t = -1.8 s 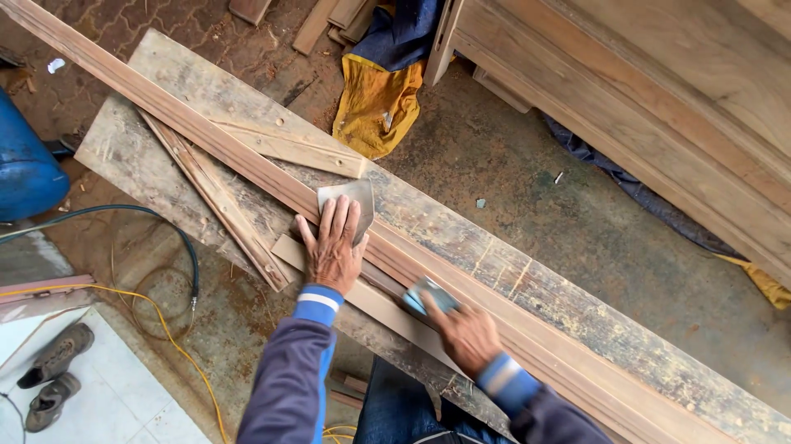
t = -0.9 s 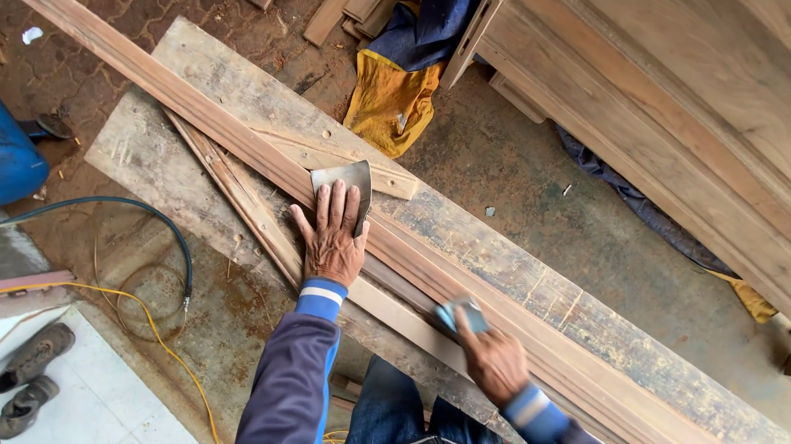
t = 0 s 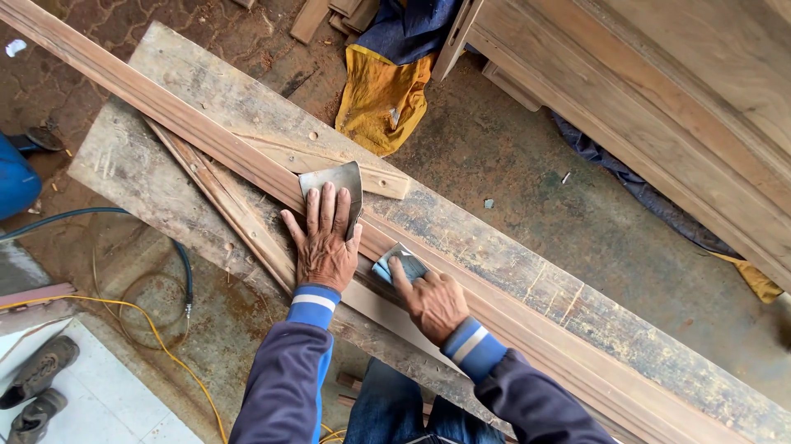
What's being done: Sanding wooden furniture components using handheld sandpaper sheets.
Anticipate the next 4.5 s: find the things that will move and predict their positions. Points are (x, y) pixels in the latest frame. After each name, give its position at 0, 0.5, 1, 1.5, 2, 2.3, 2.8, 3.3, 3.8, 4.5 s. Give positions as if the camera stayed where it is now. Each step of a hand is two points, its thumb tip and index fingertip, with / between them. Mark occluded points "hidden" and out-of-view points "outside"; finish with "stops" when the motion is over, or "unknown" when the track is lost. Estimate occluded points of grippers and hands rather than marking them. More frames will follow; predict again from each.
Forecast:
folded blue sandpaper: (399, 265) (383, 254) (394, 263) (441, 295) (482, 306) (393, 241) (385, 237) (413, 260) (492, 300) (476, 300)
grey sandpaper sheet: (332, 191) (334, 193) (333, 192) (333, 191) (334, 191) (332, 187) (269, 151) stops
left hand: (359, 226)/(343, 190) (359, 227)/(342, 191) (359, 228)/(343, 191) (359, 225)/(344, 189) (361, 227)/(346, 191) (356, 223)/(341, 187) (297, 186)/(281, 151) stops
right hand: (424, 294)/(405, 259) (402, 283)/(384, 248) (420, 291)/(400, 257) (460, 321)/(441, 284) (487, 326)/(479, 296) (421, 277)/(401, 241) (412, 266)/(389, 231) (430, 282)/(411, 249) (488, 321)/(480, 288) (481, 319)/(467, 286)

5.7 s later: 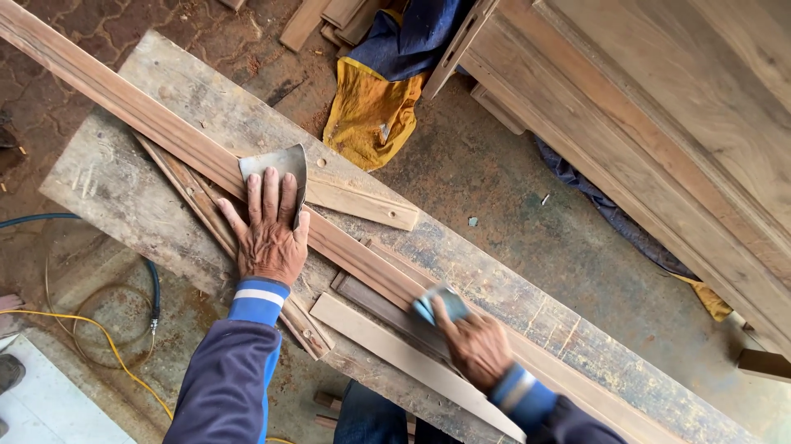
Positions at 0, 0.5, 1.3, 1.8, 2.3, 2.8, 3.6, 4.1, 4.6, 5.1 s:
folded blue sandpaper: (441, 306) (434, 304) (455, 310) (495, 342) (382, 281) (365, 272) (350, 253) (430, 311) (437, 296) (423, 294)
right hand: (455, 327)/(439, 296) (447, 327)/(432, 294) (467, 331)/(453, 302) (502, 365)/(488, 330) (406, 309)/(388, 279) (389, 299)/(368, 266) (379, 282)/(355, 248) (445, 333)/(427, 298) (444, 316)/(429, 284) (440, 330)/(427, 285)

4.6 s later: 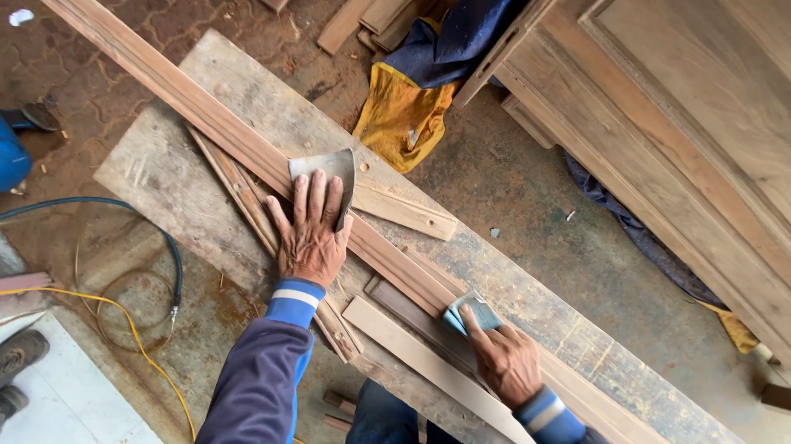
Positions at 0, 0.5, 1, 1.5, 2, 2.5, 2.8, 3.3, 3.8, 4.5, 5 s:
folded blue sandpaper: (471, 313) (456, 309) outside (548, 374) (590, 414) (603, 424) (583, 408) (550, 375) (523, 375) (552, 398) outside
grey sandpaper sheet: (324, 180) (319, 179) (475, 314) (488, 329) (489, 330) (488, 329) (490, 331) (488, 330) (487, 329) (432, 266) (447, 284)
left hand: (349, 221)/(336, 182) (346, 222)/(334, 183) (478, 346)/(485, 310) (498, 364)/(504, 330) (505, 359)/(503, 328) (504, 358)/(502, 327) (507, 358)/(504, 328) (507, 359)/(503, 328) (505, 358)/(499, 326) (428, 301)/(450, 270) (437, 319)/(469, 292)
right hand: (477, 333)/(464, 300) (471, 347)/(461, 301) outside/(630, 439) (564, 406)/(557, 369) (597, 437)/(589, 404) outside/(599, 413) (599, 430)/(583, 400) (571, 404)/(553, 374) (539, 401)/(523, 368) (536, 413)/(539, 405) outside

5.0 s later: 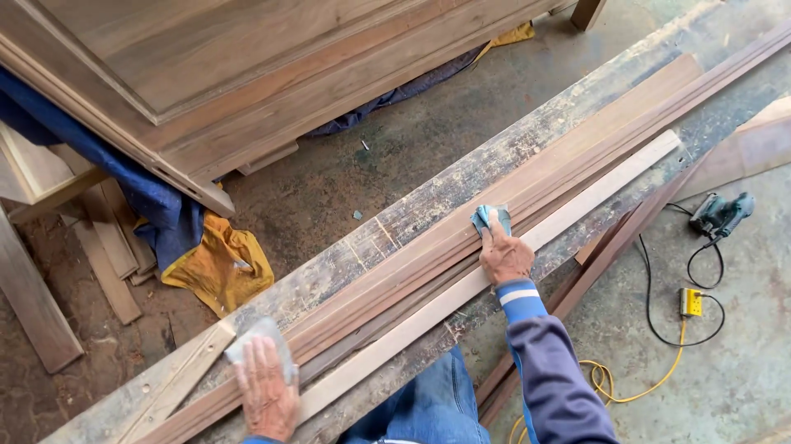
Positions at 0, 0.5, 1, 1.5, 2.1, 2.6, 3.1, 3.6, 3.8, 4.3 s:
folded blue sandpaper: (491, 221) (491, 221) (490, 224) (491, 222) (478, 242) (286, 369) (287, 365) (312, 352) (337, 336) (357, 324)
grey sandpaper sheet: (261, 349) (359, 306) (414, 269) (375, 297) (189, 397) (198, 399) (200, 394) stops
left hand: (295, 362)/(275, 332) (381, 332)/(392, 294) (423, 301)/(432, 262) (396, 325)/(391, 285) (241, 407)/(225, 379) (242, 400)/(214, 377) (247, 396)/(217, 372) (248, 398)/(219, 373) (243, 395)/(217, 372) (241, 396)/(215, 374)
right hand: (484, 229)/(491, 217) (484, 233)/(491, 219) (484, 236)/(490, 220) (484, 234)/(491, 222) (483, 259)/(474, 240) (318, 368)/(278, 363) (319, 366)/(279, 354) (351, 358)/(309, 345) (363, 347)/(324, 333) (366, 342)/(350, 314)

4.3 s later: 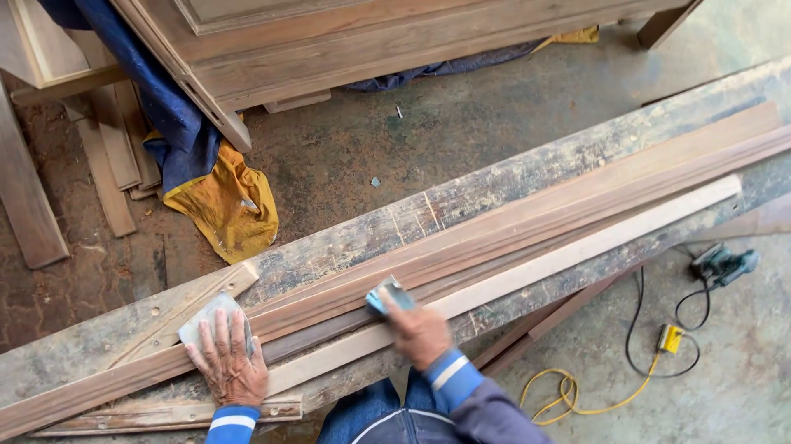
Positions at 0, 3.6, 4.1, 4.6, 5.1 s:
folded blue sandpaper: (389, 296) (706, 172) (701, 168) (700, 169) (679, 160)
grey sandpaper sheet: (215, 326) (439, 227) (463, 223) (462, 224) (437, 227)
left hand: (259, 341)/(238, 314) (444, 244)/(457, 242) (461, 261)/(485, 230) (462, 264)/(486, 230) (442, 243)/(459, 237)
right hand: (395, 316)/(385, 285) (700, 168)/(704, 169) (689, 170)/(700, 170) (692, 170)/(700, 169) (677, 162)/(684, 161)

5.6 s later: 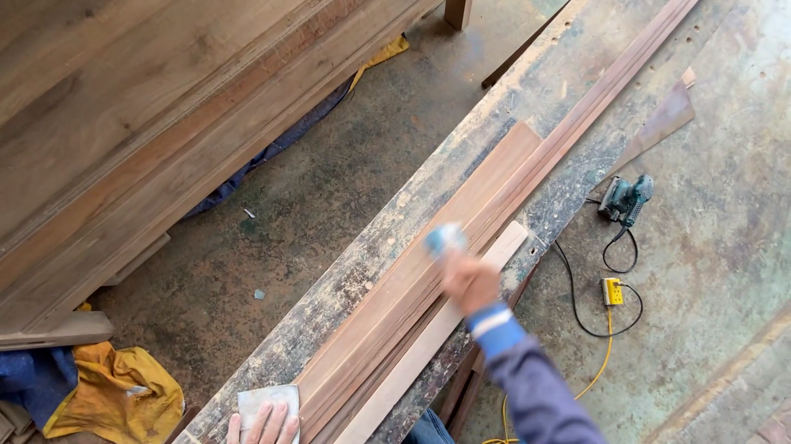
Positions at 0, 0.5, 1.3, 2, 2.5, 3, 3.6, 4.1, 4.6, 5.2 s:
folded blue sandpaper: (446, 241) (445, 259) (414, 318) (421, 316) (363, 377) (309, 439) (347, 393) outside (311, 431) (336, 403)
grey sandpaper sheet: (269, 412) (269, 412) (268, 411) (270, 422) (263, 439) outside outside outside stops
left hand: (292, 436)/(291, 418) (289, 434)/(291, 416) (288, 433)/(290, 416) outside/(295, 416) outside/(287, 435) outside outside outside outside outside
right hand: (446, 255)/(452, 273) (441, 270)/(450, 269) (409, 323)/(432, 298) (414, 325)/(435, 305) (355, 393)/(371, 371) outside/(327, 419) (344, 399)/(366, 374) outside/(303, 441) (311, 442)/(328, 413) (332, 418)/(341, 418)

